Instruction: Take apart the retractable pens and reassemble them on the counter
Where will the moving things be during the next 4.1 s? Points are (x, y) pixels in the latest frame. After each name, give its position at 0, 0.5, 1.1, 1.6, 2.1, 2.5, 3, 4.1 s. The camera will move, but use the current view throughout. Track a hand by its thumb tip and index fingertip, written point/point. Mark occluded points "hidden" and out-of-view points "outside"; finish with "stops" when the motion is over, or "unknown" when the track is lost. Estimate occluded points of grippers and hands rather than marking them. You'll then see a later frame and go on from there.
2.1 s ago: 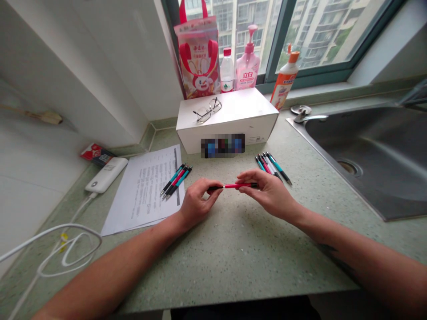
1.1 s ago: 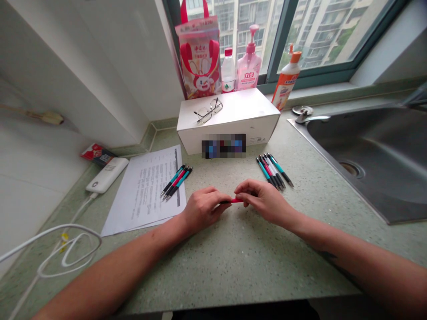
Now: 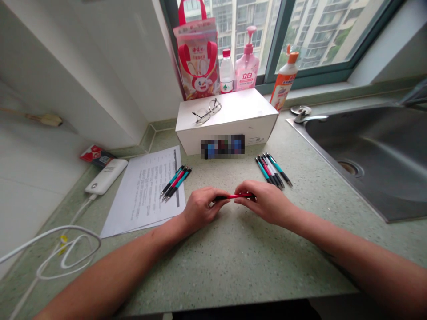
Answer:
red pen barrel: (240, 196) (235, 199) (236, 192) (235, 197) (242, 190) (240, 190) (240, 190) (246, 186)
black pen grip with refill: (222, 197) (221, 199) (222, 190) (224, 194) (215, 189) (218, 192) (218, 192) (215, 184)
left hand: (229, 203)/(229, 199) (228, 204)/(230, 195) (221, 194)/(222, 190) (220, 195)/(224, 195) (221, 192)/(221, 189) (223, 195)/(222, 192) (224, 197)/(221, 189) (212, 188)/(217, 186)
right hand: (234, 201)/(235, 197) (234, 199)/(235, 205) (237, 193)/(238, 197) (236, 196)/(239, 206) (236, 196)/(235, 191) (237, 194)/(234, 191) (237, 193)/(236, 193) (245, 186)/(244, 189)

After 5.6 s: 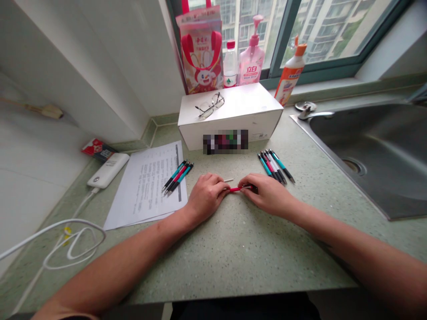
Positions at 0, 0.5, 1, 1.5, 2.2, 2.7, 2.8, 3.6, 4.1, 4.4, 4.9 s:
red pen barrel: (240, 188) (242, 183) (243, 179) (239, 186) (235, 188) (248, 174) (248, 174) (235, 188) (234, 192) (236, 189) (237, 186)
black pen grip with refill: (223, 181) (218, 182) (221, 182) (221, 182) (220, 182) (215, 177) (215, 176) (222, 191) (221, 190) (221, 188) (224, 184)
left hand: (230, 190)/(229, 189) (220, 183)/(220, 180) (231, 202)/(224, 196) (225, 188)/(223, 189) (227, 191)/(221, 180) (213, 180)/(213, 179) (212, 179)/(213, 177) (228, 194)/(229, 190) (228, 194)/(228, 189) (224, 189)/(223, 190) (221, 184)/(219, 184)
right hand: (244, 190)/(241, 191) (244, 183)/(240, 185) (245, 181)/(242, 181) (241, 186)/(237, 187) (238, 192)/(231, 190) (248, 177)/(244, 175) (248, 177)/(244, 175) (239, 190)/(233, 190) (238, 194)/(235, 198) (241, 190)/(236, 193) (243, 187)/(238, 190)

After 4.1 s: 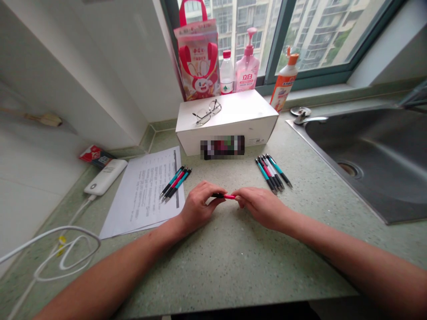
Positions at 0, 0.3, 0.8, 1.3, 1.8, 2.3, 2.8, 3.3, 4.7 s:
red pen barrel: (232, 197) (234, 195) (235, 191) (235, 191) (234, 191) (242, 184) (240, 186) (245, 183) (258, 168)
black pen grip with refill: (219, 196) (219, 193) (222, 189) (221, 188) (222, 190) (230, 196) (231, 198) (234, 198) hidden
left hand: (225, 199)/(226, 195) (222, 194)/(221, 195) (218, 190)/(217, 189) (218, 190)/(217, 188) (218, 191)/(217, 191) (225, 203)/(225, 204) (227, 206)/(230, 209) (229, 207)/(232, 208) (180, 179)/(182, 180)
right hand: (236, 199)/(233, 203) (239, 195)/(234, 198) (241, 192)/(236, 195) (241, 192)/(236, 194) (241, 193)/(237, 197) (245, 178)/(246, 175) (244, 179)/(241, 163) (237, 189)/(231, 178) (263, 177)/(262, 174)

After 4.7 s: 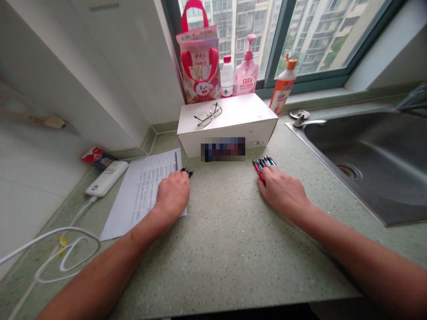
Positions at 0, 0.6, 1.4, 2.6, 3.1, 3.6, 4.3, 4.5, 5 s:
teal pen barrel: (190, 175) (233, 197) (240, 188) (239, 194) (244, 187) (242, 186) (243, 187) (236, 186) (237, 189)
black pen grip: hidden hidden (225, 190) (224, 195) (220, 191) (215, 187) stops
left hand: (180, 181)/(183, 182) (223, 201)/(230, 197) (219, 191)/(219, 194) (224, 198)/(229, 194) (220, 195)/(224, 191) (216, 190)/(218, 189) stops
right hand: (263, 179)/(262, 176) (233, 204)/(230, 193) (242, 191)/(238, 190) (241, 195)/(239, 195) (246, 188)/(242, 188) (245, 186)/(241, 186) (247, 187)/(242, 186) (240, 186)/(236, 187) (242, 185)/(239, 178)

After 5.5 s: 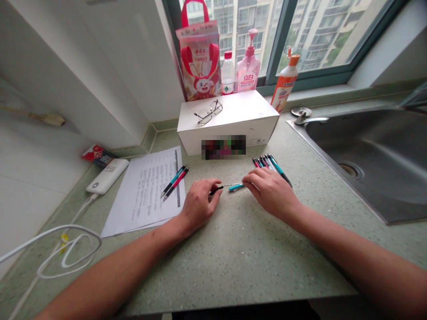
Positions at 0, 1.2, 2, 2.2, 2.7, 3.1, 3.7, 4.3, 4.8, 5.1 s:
black pen grip: (218, 188) (217, 197) (223, 191) (230, 199) (231, 192) (231, 191) (233, 191) (236, 190) (234, 207) (235, 200)
thin white ink refill: (234, 184) (234, 202) (231, 198) stops
left hand: (219, 191)/(221, 184) (224, 196)/(223, 196) (221, 196)/(228, 200) (226, 202)/(229, 202) (224, 193)/(223, 191) (223, 193)/(223, 191) (224, 194)/(223, 192) (222, 192)/(222, 191) stops
right hand: (245, 182)/(243, 186) (246, 197)/(246, 200) (237, 197)/(237, 191) (233, 201)/(233, 198) (239, 190)/(242, 199) (238, 193)/(238, 192) (236, 193)/(237, 194) (238, 193)/(237, 191) (238, 212)/(234, 206) (238, 204)/(237, 202)

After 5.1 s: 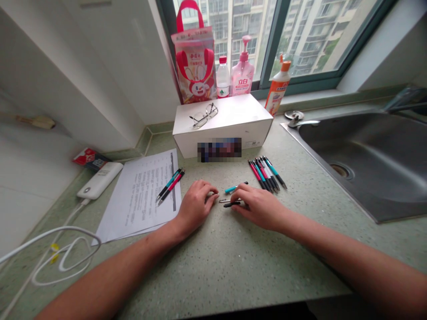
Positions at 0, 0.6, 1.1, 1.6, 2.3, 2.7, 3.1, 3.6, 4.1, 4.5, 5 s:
thin white ink refill: (225, 201) hidden hidden hidden hidden hidden (232, 201) (230, 201) (231, 201) (231, 198) (238, 195)
left hand: (216, 195)/(217, 195) (224, 201)/(224, 200) (225, 203)/(225, 201) (224, 203)/(225, 200) (223, 202)/(224, 200) (224, 202)/(224, 199) (229, 209)/(229, 208) (221, 201)/(221, 201) (221, 201)/(221, 203) (224, 201)/(226, 197) (226, 202)/(231, 194)
right hand: (234, 207)/(233, 205) (231, 201)/(233, 200) (231, 202)/(231, 201) (231, 200)/(231, 203) (232, 200)/(231, 202) (231, 199)/(233, 204) (235, 197)/(237, 201) (242, 198)/(244, 202) (241, 198)/(244, 202) (235, 193)/(232, 190) (241, 187)/(240, 188)

